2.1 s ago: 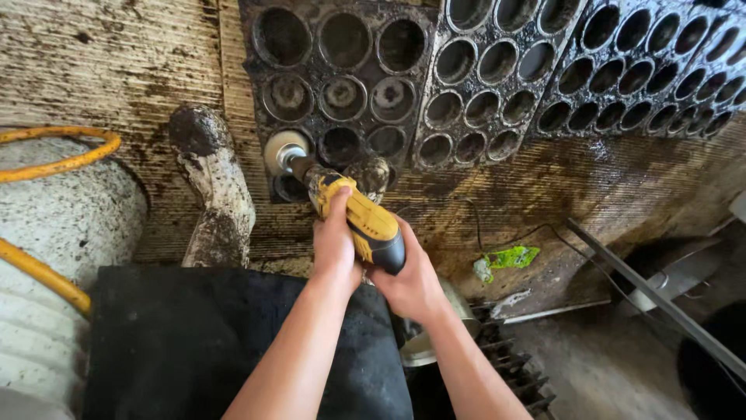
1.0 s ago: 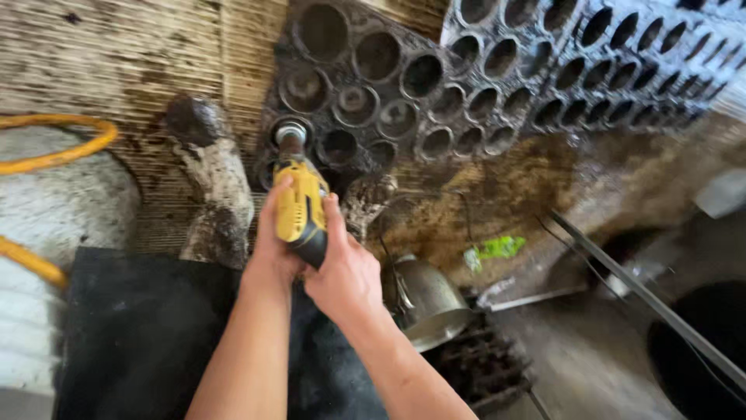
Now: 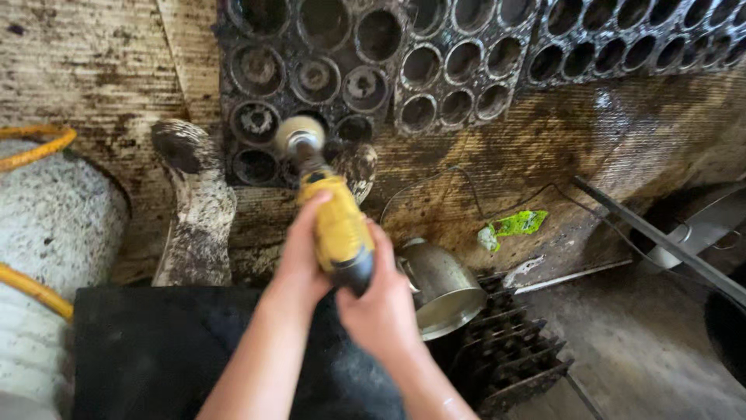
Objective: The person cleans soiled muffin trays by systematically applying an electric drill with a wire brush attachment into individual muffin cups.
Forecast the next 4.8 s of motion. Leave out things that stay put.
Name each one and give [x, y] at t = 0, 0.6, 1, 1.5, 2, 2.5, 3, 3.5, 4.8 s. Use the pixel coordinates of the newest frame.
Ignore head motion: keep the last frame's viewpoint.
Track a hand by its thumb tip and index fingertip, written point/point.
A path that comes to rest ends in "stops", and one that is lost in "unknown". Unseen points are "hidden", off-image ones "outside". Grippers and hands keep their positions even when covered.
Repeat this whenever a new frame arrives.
yellow electric drill with wire brush: [333, 218] [389, 173] [383, 198] [322, 197] [336, 193] [329, 186] [328, 184] [330, 182] [373, 191]
left hand: [324, 197]/[342, 192] [386, 147]/[373, 154] [382, 173]/[377, 179] [311, 174]/[334, 179] [329, 170]/[348, 169] [318, 161]/[337, 163] [317, 161]/[337, 164] [315, 156]/[338, 162] [364, 165]/[379, 169]
right hand: [349, 288]/[375, 220] [392, 245]/[409, 195] [393, 255]/[394, 216] [326, 258]/[358, 197] [342, 243]/[369, 186] [338, 239]/[360, 179] [340, 240]/[361, 178] [341, 237]/[362, 175] [376, 241]/[405, 188]

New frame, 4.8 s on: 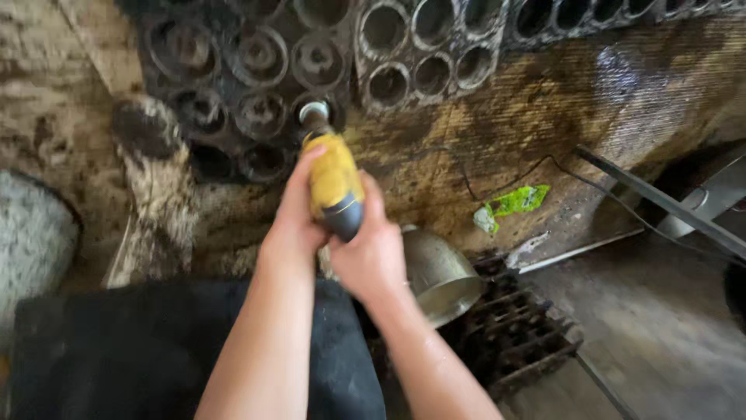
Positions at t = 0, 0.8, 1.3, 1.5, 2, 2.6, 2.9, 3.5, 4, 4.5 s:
yellow electric drill with wire brush: [332, 177] [342, 175] [343, 169] [343, 168] [324, 248] [330, 207] [329, 237] [275, 218] [252, 221] [262, 237]
left hand: [320, 147]/[341, 151] [326, 148]/[351, 151] [327, 134]/[354, 140] [332, 138]/[363, 147] [310, 220]/[333, 223] [321, 181]/[336, 185] [320, 212]/[333, 219] [266, 188]/[283, 191] [232, 195]/[271, 200] [253, 219]/[278, 224]
right hand: [339, 234]/[367, 170] [353, 225]/[368, 163] [350, 216]/[368, 159] [360, 222]/[379, 159] [336, 307]/[357, 248] [334, 273]/[352, 221] [339, 291]/[344, 247] [282, 269]/[305, 211] [267, 283]/[283, 214] [279, 300]/[298, 230]

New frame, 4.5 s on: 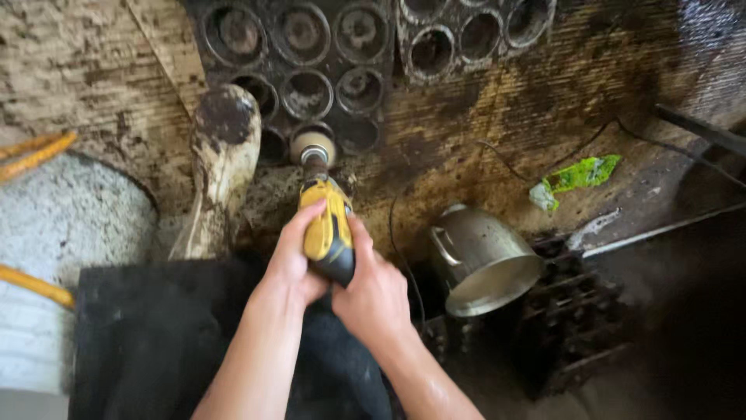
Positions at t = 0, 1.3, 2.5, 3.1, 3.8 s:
yellow electric drill with wire brush: [325, 224] [331, 240] [440, 271] [373, 247] [362, 216]
left hand: [316, 206]/[339, 212] [334, 234]/[350, 234] [446, 384]/[395, 282] [381, 341]/[350, 298] [386, 292]/[345, 242]
right hand: [343, 285]/[360, 216] [352, 322]/[363, 236] [455, 269]/[425, 240] [383, 279]/[400, 228] [378, 236]/[383, 198]

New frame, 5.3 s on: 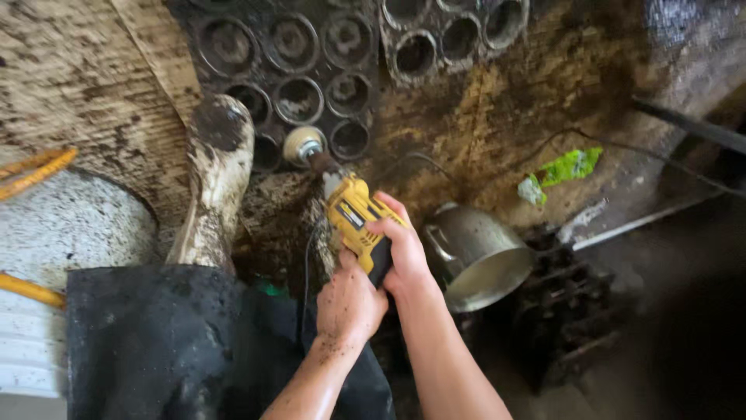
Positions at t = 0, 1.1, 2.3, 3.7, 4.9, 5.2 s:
yellow electric drill with wire brush: [356, 213] [301, 188] [366, 218] [360, 180] [378, 200] [355, 227]
left hand: [378, 288]/[349, 260] [336, 246]/[334, 233] [411, 296]/[380, 280] [397, 251]/[381, 234] [425, 266]/[394, 238] [423, 299]/[380, 279]
right hand: [373, 229]/[376, 195] [272, 225]/[284, 186] [366, 258]/[378, 217] [344, 209]/[358, 179] [366, 226]/[376, 193] [364, 267]/[370, 224]

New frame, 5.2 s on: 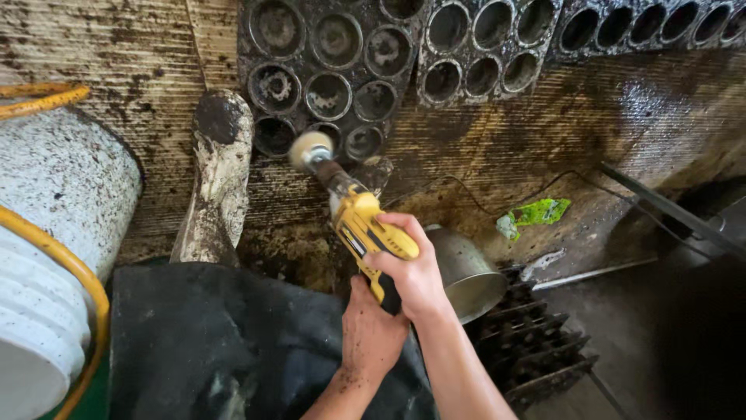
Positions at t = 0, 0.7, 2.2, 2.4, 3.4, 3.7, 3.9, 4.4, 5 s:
yellow electric drill with wire brush: [362, 222] [345, 211] [271, 186] [270, 186] [270, 187] [278, 193] [331, 233] [447, 169] [459, 1]
left hand: [415, 301]/[374, 276] [393, 276]/[364, 258] [314, 264]/[310, 251] [312, 257]/[310, 246] [319, 259]/[309, 240] [338, 273]/[321, 238] [388, 331]/[357, 298] [601, 248]/[529, 160] [475, 210]/[392, 143]
right hand: [368, 260]/[379, 220] [363, 230]/[362, 194] [236, 223]/[250, 184] [235, 226]/[250, 185] [237, 227]/[254, 187] [256, 232]/[273, 190] [316, 282]/[335, 235] [486, 217]/[486, 189] [480, 43]/outside

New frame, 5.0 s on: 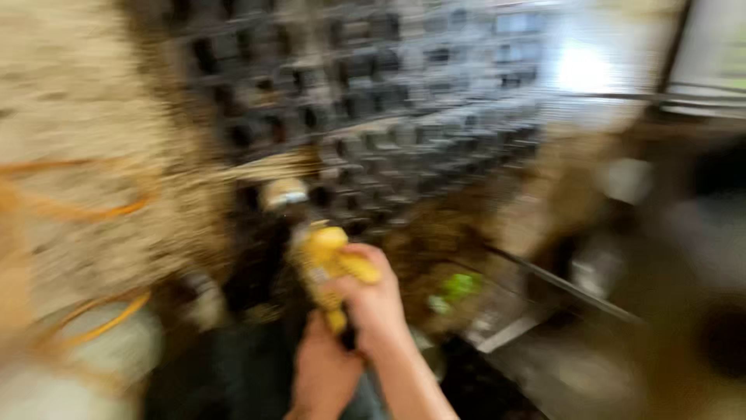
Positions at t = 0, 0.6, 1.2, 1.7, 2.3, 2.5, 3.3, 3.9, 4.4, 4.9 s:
yellow electric drill with wire brush: [329, 259] [301, 232] [285, 229] [252, 220] [251, 220] [255, 220] [259, 226] [338, 254] [337, 243] [301, 218]
left hand: [355, 333]/[316, 308] [339, 277]/[312, 260] [317, 282]/[293, 272] [291, 275]/[281, 263] [293, 267]/[287, 260] [295, 275]/[287, 266] [297, 275]/[287, 263] [364, 311]/[337, 290] [362, 291]/[337, 275] [333, 269]/[318, 260]
right hand: [332, 287]/[343, 253] [317, 242]/[318, 222] [286, 240]/[294, 218] [236, 241]/[246, 217] [234, 240]/[249, 212] [240, 240]/[253, 219] [249, 248]/[260, 225] [350, 263]/[357, 244] [353, 249]/[354, 233] [290, 231]/[301, 215]

